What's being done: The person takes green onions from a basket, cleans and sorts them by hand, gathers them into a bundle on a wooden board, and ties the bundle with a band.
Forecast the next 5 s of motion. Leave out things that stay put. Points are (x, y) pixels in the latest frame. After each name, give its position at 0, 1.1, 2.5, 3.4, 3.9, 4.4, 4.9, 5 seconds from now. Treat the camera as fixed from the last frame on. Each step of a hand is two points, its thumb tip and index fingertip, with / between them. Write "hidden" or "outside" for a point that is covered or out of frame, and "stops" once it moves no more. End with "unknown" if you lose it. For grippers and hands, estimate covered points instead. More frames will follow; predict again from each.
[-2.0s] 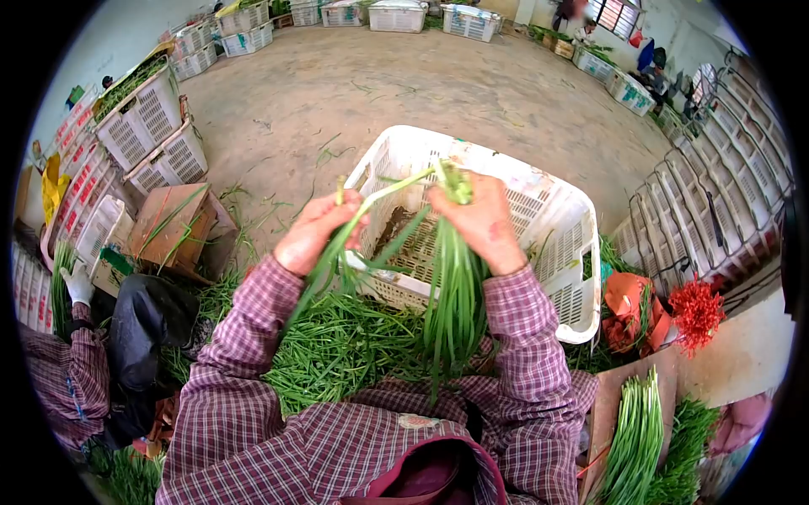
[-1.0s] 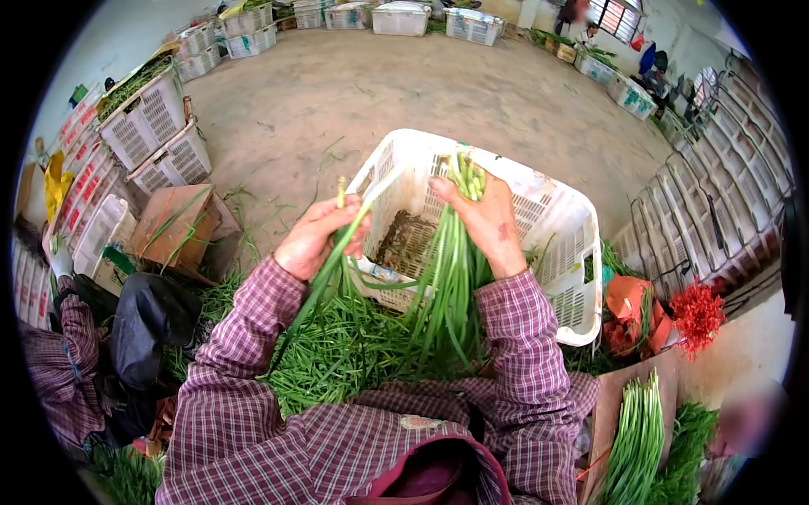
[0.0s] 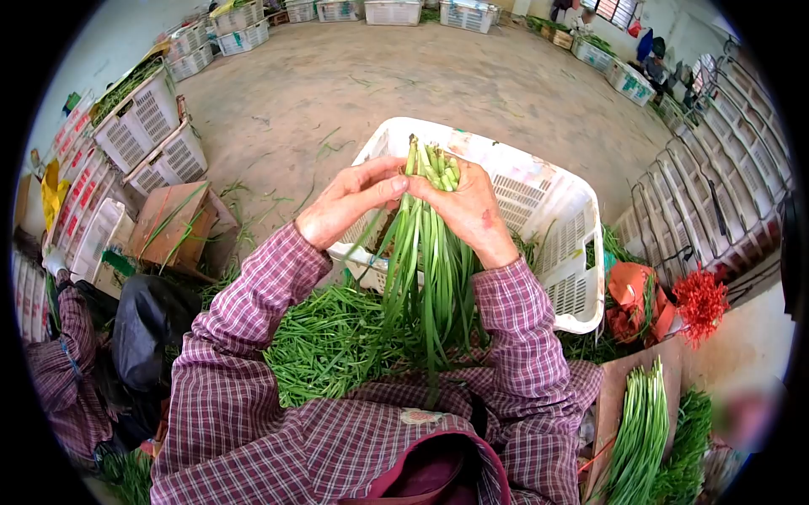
bunch of green onions: (426, 246) (432, 236) (441, 252) (453, 241) (428, 219) (428, 218) (427, 212) (431, 200)
left hand: (401, 182)/(410, 165) (325, 97)/(368, 106) (468, 241)/(479, 201) (490, 229)/(490, 188) (454, 191)/(457, 153) (453, 183)/(459, 154) (449, 176)/(452, 145) (457, 153)/(457, 125)
right hand: (409, 182)/(413, 168) (422, 165)/(420, 151) (513, 90)/(519, 85) (473, 152)/(467, 136) (530, 157)/(539, 145) (503, 185)/(508, 177) (604, 181)/(612, 175) (553, 194)/(595, 159)

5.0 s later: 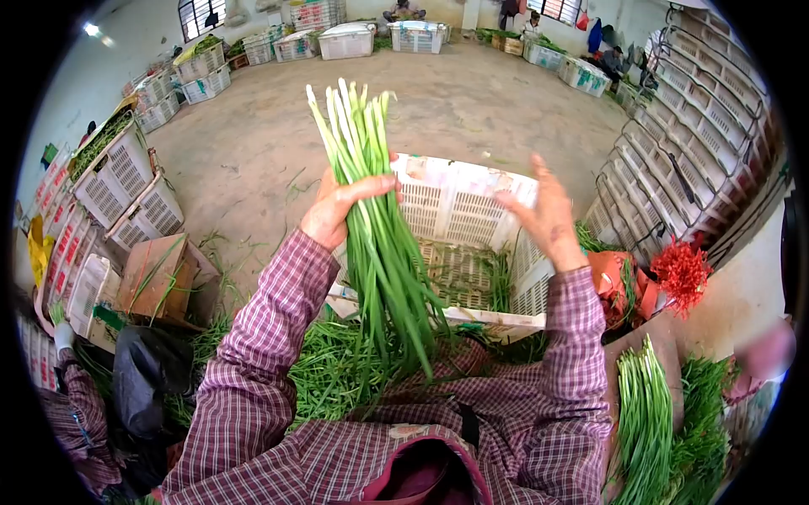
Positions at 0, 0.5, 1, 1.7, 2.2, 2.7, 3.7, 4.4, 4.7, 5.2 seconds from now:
bunch of green onions: (375, 227) (402, 167) (382, 142) (312, 82) (393, 324) stops
left hand: (390, 182)/(391, 156) (361, 118)/(381, 88) (346, 30)/(361, 24) (340, 4)/(332, 2) (453, 396)/(452, 394) (454, 402)/(452, 396) (452, 401)/(451, 395) (452, 400)/(452, 395) (451, 400)/(457, 389) (450, 405)/(465, 391)
right hand: (494, 201)/(533, 160) (395, 210)/(432, 158) (386, 201)/(424, 119) (474, 284)/(475, 270) (487, 320)/(485, 310) (426, 297)/(424, 293) (412, 301)/(417, 297) (441, 289)/(443, 285) (423, 343)/(428, 338) (421, 352)/(423, 345)

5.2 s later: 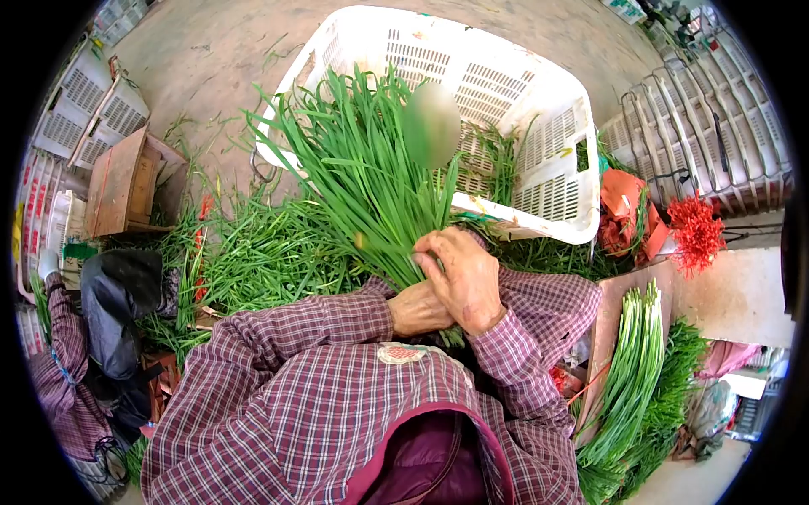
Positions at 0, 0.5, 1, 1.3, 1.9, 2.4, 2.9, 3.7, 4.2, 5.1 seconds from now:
bunch of green onions: (386, 208) (391, 215) (391, 216) (388, 210) (387, 213) (390, 216) (379, 204) (348, 53) outside outside
left hand: (447, 318)/(467, 304) (451, 315)/(451, 312) (449, 318)/(464, 307) (447, 316)/(465, 308) (452, 322)/(456, 316) (442, 329)/(442, 327) (438, 326)/(438, 324) outside unknown
right hand: (423, 257)/(427, 248) (513, 215)/(506, 209) (435, 230)/(443, 226) (456, 258)/(461, 241) (546, 254)/(540, 252) (515, 194)/(511, 186) (427, 131)/(435, 129) (536, 142)/(533, 129) (630, 221)/(622, 227) (506, 137)/(510, 126)

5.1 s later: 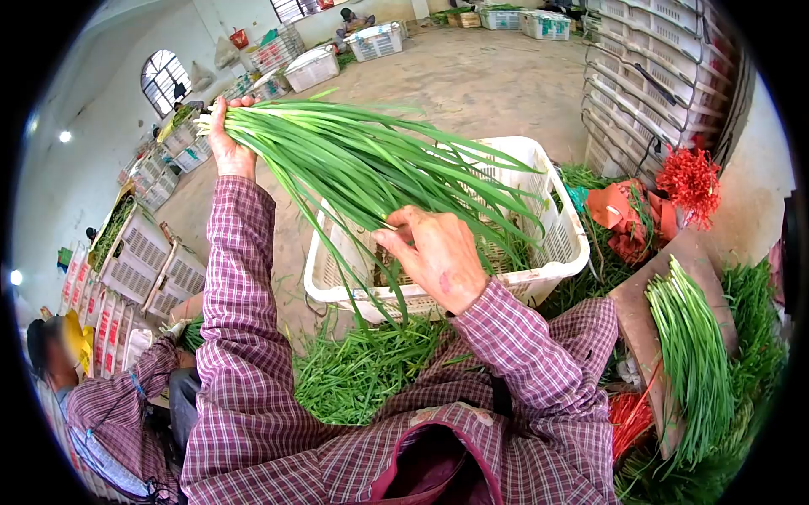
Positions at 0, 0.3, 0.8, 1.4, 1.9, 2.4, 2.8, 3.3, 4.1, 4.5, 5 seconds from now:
bunch of green onions: (348, 158) (357, 169) (351, 190) (494, 110) (784, 283) (713, 337) (701, 342) (702, 337) (701, 338) (705, 346) (701, 353)
left hand: (218, 98)/(230, 106) (218, 104)/(228, 114) (204, 110)/(211, 121) outside/(438, 4) (782, 203)/(786, 218) (707, 254)/(710, 264) (697, 224)/(689, 222) (671, 242)/(665, 235) (705, 240)/(695, 238) (702, 284)/(701, 276) (712, 307)/(729, 275)
right hand: (384, 233)/(397, 225) (376, 228)/(381, 231) (448, 348)/(451, 325) (425, 181)/(539, 54) unknown

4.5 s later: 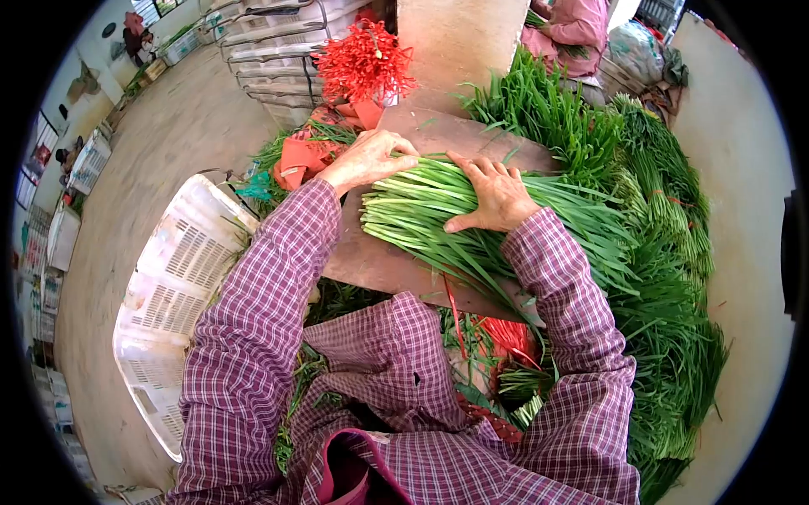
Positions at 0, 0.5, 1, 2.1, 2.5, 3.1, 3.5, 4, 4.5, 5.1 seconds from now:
bunch of green onions: (480, 215) (485, 222) (490, 222) (521, 225) (525, 224) (519, 224) (522, 222) (528, 228) stops
red tying band: (454, 313) (454, 313) (454, 313) (456, 193) (464, 181) (447, 218) (444, 219) (442, 230) (434, 240) (433, 241)
left hand: (414, 162)/(412, 152) (441, 180)/(444, 121) (427, 259)/(470, 181) (432, 242)/(464, 179) (446, 247)/(461, 179) (445, 247)/(463, 176) (445, 248)/(462, 176) (443, 247)/(464, 178) stops
right hand: (451, 234)/(452, 154) (471, 240)/(470, 168) (472, 247)/(485, 169) (463, 207)/(469, 200) (479, 196)/(487, 189) (551, 295)/(560, 289) (535, 279)/(543, 277) (552, 329)/(545, 325) (635, 253)/(636, 249) (618, 247)/(621, 243)

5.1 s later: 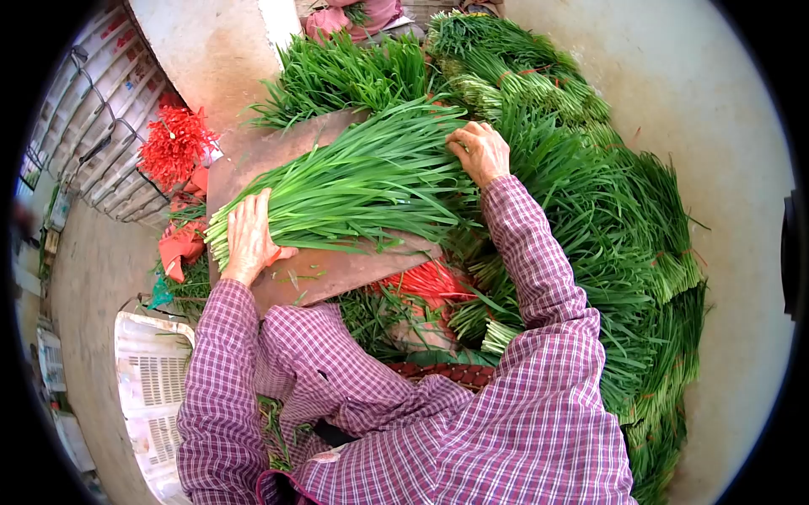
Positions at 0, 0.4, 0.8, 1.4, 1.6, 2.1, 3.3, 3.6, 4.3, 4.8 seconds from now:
bunch of green onions: (348, 187) (349, 187) (358, 187) (356, 187) (356, 187) hidden (320, 195) (315, 197) (311, 201) (309, 202)
red tying band: (276, 254) (274, 252) (269, 248) (266, 248) (266, 248) hidden (279, 250) (277, 249) (290, 251) (293, 248)
right hand: (452, 146)/(453, 141) (484, 188)/(466, 190) (469, 186)/(469, 183) (454, 190)/(454, 185) (449, 191)/(451, 184) (449, 189)/(447, 178) (279, 248)/(278, 235) (268, 248)/(269, 241) (313, 151)/(316, 144) (322, 109)/(328, 120)

